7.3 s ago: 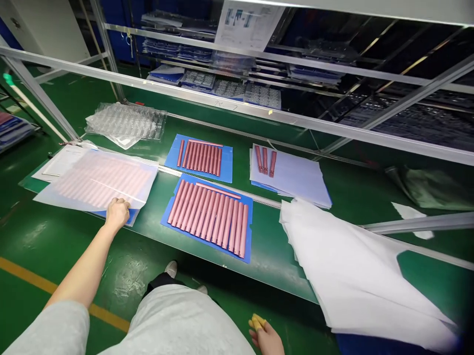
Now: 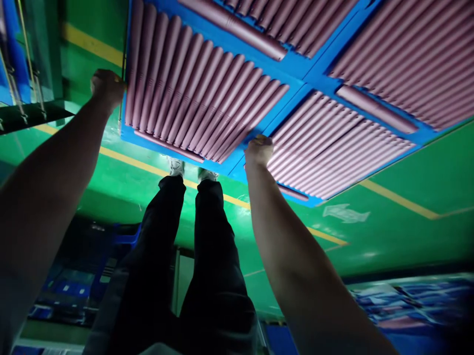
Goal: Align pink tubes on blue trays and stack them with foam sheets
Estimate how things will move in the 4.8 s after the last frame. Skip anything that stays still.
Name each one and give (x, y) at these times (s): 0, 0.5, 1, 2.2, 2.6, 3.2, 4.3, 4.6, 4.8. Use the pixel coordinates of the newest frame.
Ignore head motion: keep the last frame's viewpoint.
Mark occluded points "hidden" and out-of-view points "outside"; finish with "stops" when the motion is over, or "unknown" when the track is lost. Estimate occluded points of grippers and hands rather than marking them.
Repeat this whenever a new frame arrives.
blue tray of pink tubes: hidden hidden (180, 106) outside outside (80, 342) stops

